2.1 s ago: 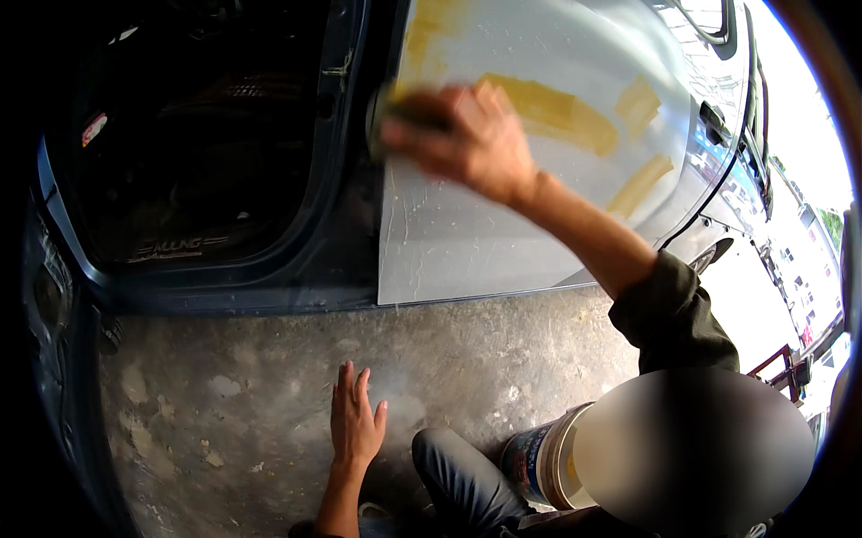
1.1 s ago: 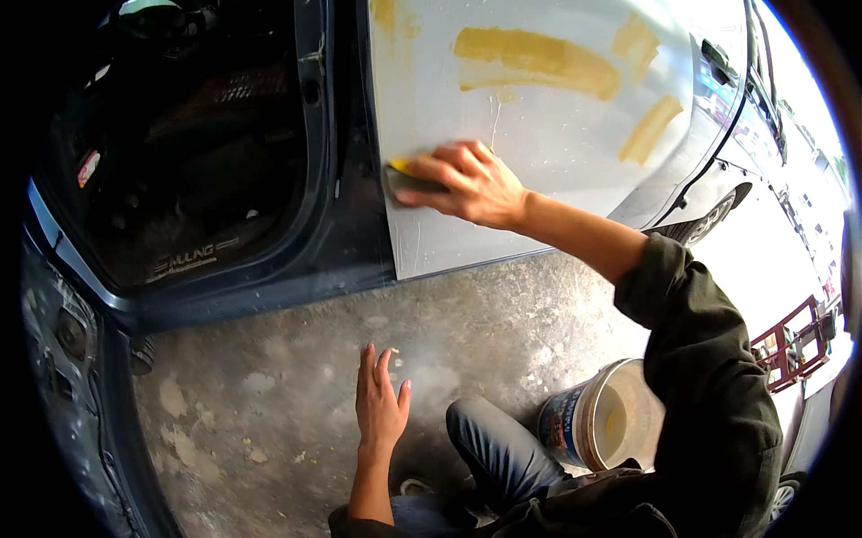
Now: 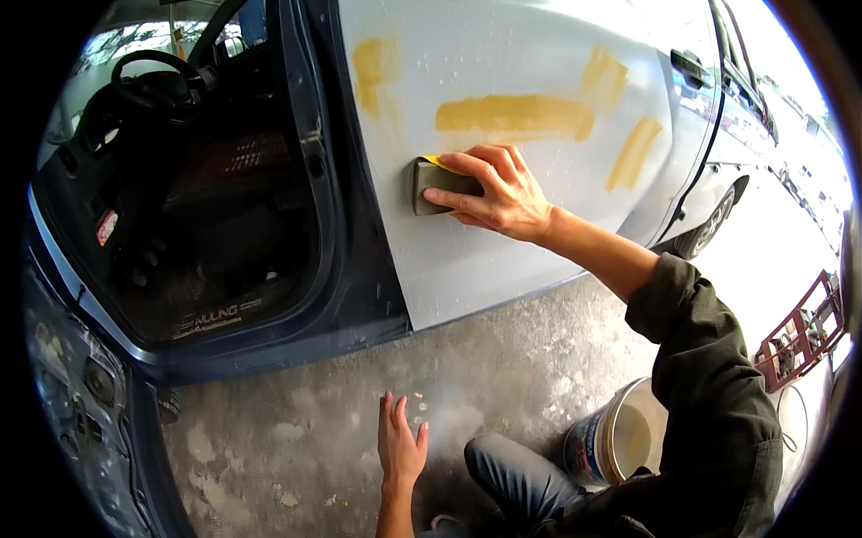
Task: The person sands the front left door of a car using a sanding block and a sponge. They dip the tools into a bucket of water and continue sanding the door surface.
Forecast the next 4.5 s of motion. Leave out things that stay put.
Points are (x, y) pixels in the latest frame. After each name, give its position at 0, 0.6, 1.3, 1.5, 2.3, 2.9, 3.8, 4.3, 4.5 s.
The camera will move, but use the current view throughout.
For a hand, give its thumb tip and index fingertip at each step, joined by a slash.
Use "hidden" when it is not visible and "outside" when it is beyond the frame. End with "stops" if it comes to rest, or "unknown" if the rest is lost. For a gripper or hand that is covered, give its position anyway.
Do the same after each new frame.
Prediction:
yellow sanding block wrapped in grey sandpaper: (448, 184) (360, 24) (387, 8) (430, 113) (354, 34) (361, 72) (365, 36) (410, 131) (374, 31)
right hand: (458, 208)/(427, 198) (393, 78)/(353, 53) (407, 44)/(361, 20) (441, 137)/(404, 129) (382, 66)/(340, 52) (381, 99)/(337, 86) (379, 73)/(348, 51) (420, 158)/(392, 150) (395, 78)/(367, 56)

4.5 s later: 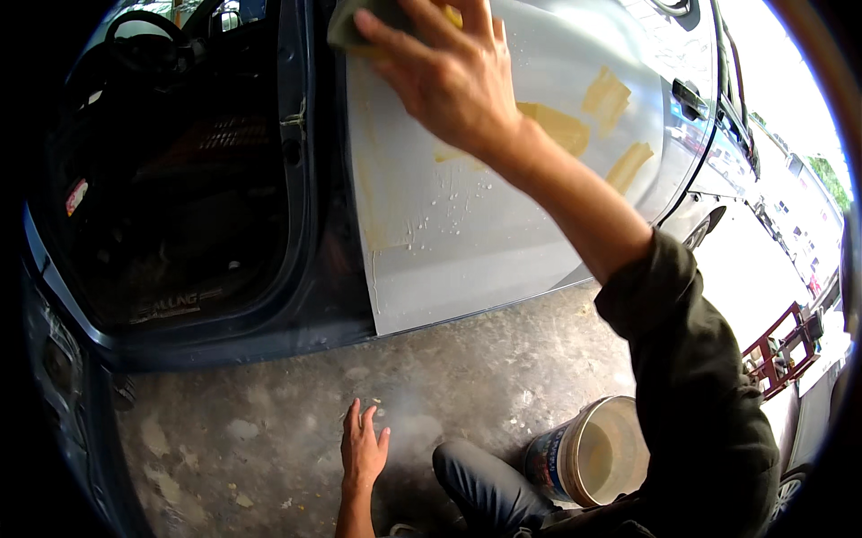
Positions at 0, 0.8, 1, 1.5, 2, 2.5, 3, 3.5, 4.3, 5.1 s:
yellow sanding block wrapped in grey sandpaper: (380, 22) (422, 105) (364, 18) (517, 268) (564, 376) (577, 463) (602, 410) (638, 280) (542, 233) (591, 108)
left hand: (388, 431)/(371, 409) (379, 438)/(363, 416) (377, 437)/(360, 414) (387, 436)/(372, 414) (386, 274)/(376, 219) (430, 149)/(408, 73) (400, 339)/(402, 298) (398, 175)/(433, 153) (307, 0)/outside outside
right hand: (391, 75)/(367, 46) (423, 140)/(403, 119) (387, 49)/(365, 9) (368, 68)/(351, 11) (562, 395)/(559, 358) (568, 459)/(567, 448) (573, 477)/(570, 462) (641, 290)/(623, 275) (565, 211)/(569, 239) (560, 94)/(595, 96)

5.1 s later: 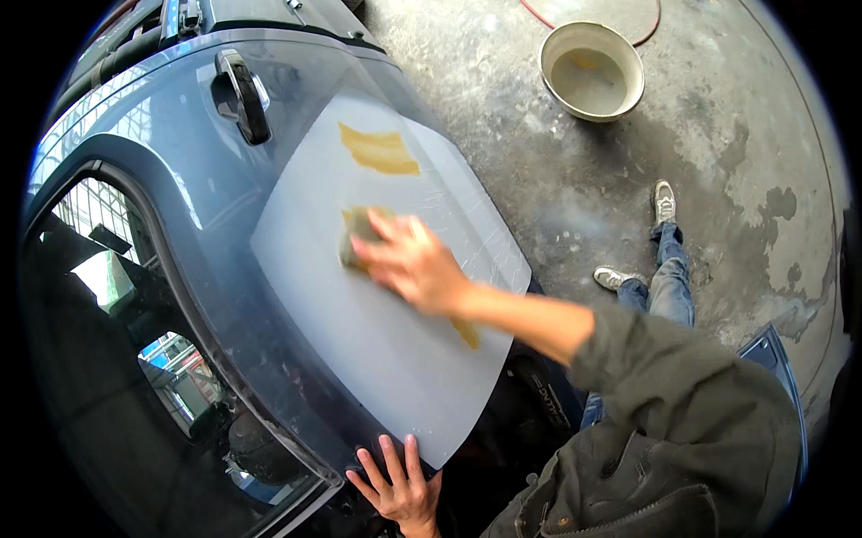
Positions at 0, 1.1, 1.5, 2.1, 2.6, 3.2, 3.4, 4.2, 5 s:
yellow sanding block wrapped in grey sandpaper: (366, 242) (404, 276) (392, 239) (413, 252) (372, 210) (384, 273) (391, 242) (393, 285) (450, 334)
right hand: (375, 275)/(355, 245) (412, 308)/(395, 278) (401, 272)/(387, 243) (414, 271)/(402, 242) (378, 244)/(365, 211) (391, 304)/(373, 280) (409, 287)/(391, 256) (403, 313)/(383, 288) (445, 349)/(431, 322)

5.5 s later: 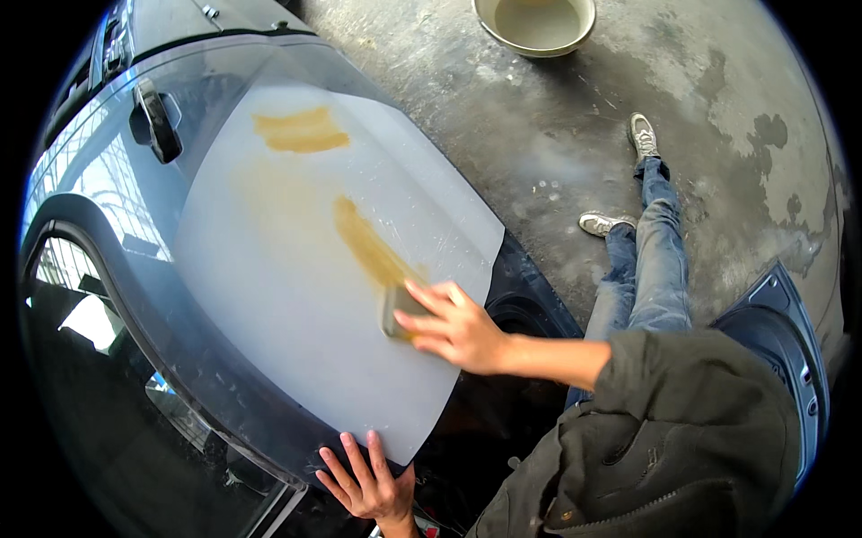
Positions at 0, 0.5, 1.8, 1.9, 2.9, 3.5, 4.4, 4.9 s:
yellow sanding block wrapped in grey sandpaper: (408, 313) (404, 275) (448, 319) (450, 320) (346, 210) (375, 298) (357, 173) (362, 215)
left hand: (413, 445)/(364, 435) (374, 458)/(380, 420) (368, 449)/(379, 420) (368, 449)/(380, 420) (390, 440)/(390, 422) (392, 455)/(395, 433) (393, 451)/(395, 423) (403, 451)/(397, 425)
right hand: (414, 333)/(394, 304) (414, 309)/(401, 278) (451, 334)/(440, 305) (455, 348)/(443, 320) (365, 249)/(346, 218) (393, 328)/(369, 305) (360, 205)/(351, 175) (369, 244)/(353, 212)

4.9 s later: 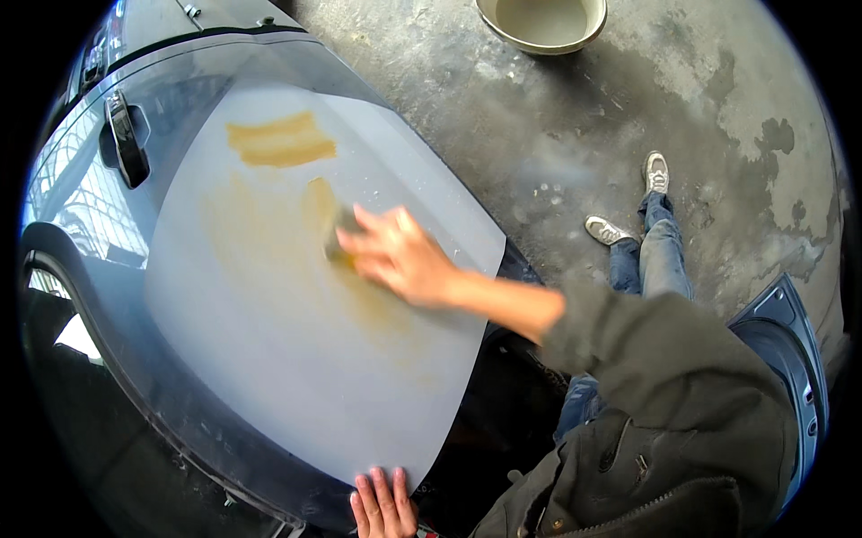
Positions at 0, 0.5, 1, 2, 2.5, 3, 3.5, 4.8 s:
yellow sanding block wrapped in grey sandpaper: (350, 239) (432, 337) (411, 324) (315, 238) (366, 273) (400, 317) (406, 369) (300, 291)
left hand: (405, 493)/(398, 464) (402, 501)/(397, 469) (391, 489)/(390, 469) (387, 485)/(388, 465) (380, 483)/(383, 463) unknown
right hand: (360, 271)/(340, 236) (449, 366)/(428, 346) (424, 356)/(403, 333) (336, 286)/(311, 255) (386, 314)/(364, 284) (415, 348)/(392, 324) (423, 388)/(398, 372) (321, 322)/(292, 309)

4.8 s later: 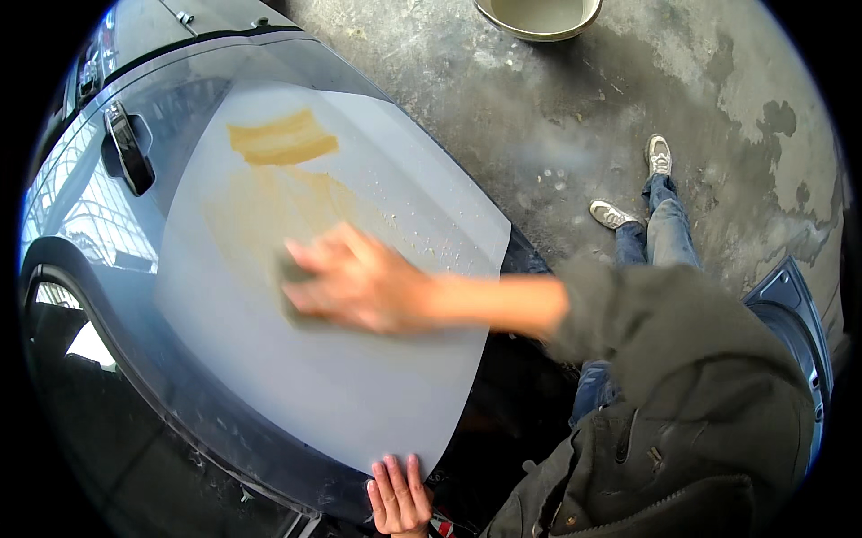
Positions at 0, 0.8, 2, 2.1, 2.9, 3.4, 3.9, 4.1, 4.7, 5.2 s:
yellow sanding block wrapped in grey sandpaper: (310, 285) (362, 175) hidden hidden (278, 57) (456, 23) (293, 204) (270, 110) (256, 178) (268, 108)
left hand: (405, 478)/(407, 456) (423, 485)/(407, 455) (382, 448)/(352, 423) (387, 433)/(362, 409) (325, 218)/(291, 180) (356, 203)/(322, 165) (262, 384)/(236, 351) (260, 383)/(233, 347) (267, 398)/(235, 361) (266, 394)/(232, 355)
right hand: (331, 314)/(303, 304) (366, 200)/(357, 169) (586, 12)/(578, 15) (590, 1)/(580, 3) (313, 52)/(257, 70) (464, 37)/(434, 8) (296, 231)/(281, 193) (274, 140)/(266, 116) (273, 213)/(239, 177) (274, 140)/(263, 110)

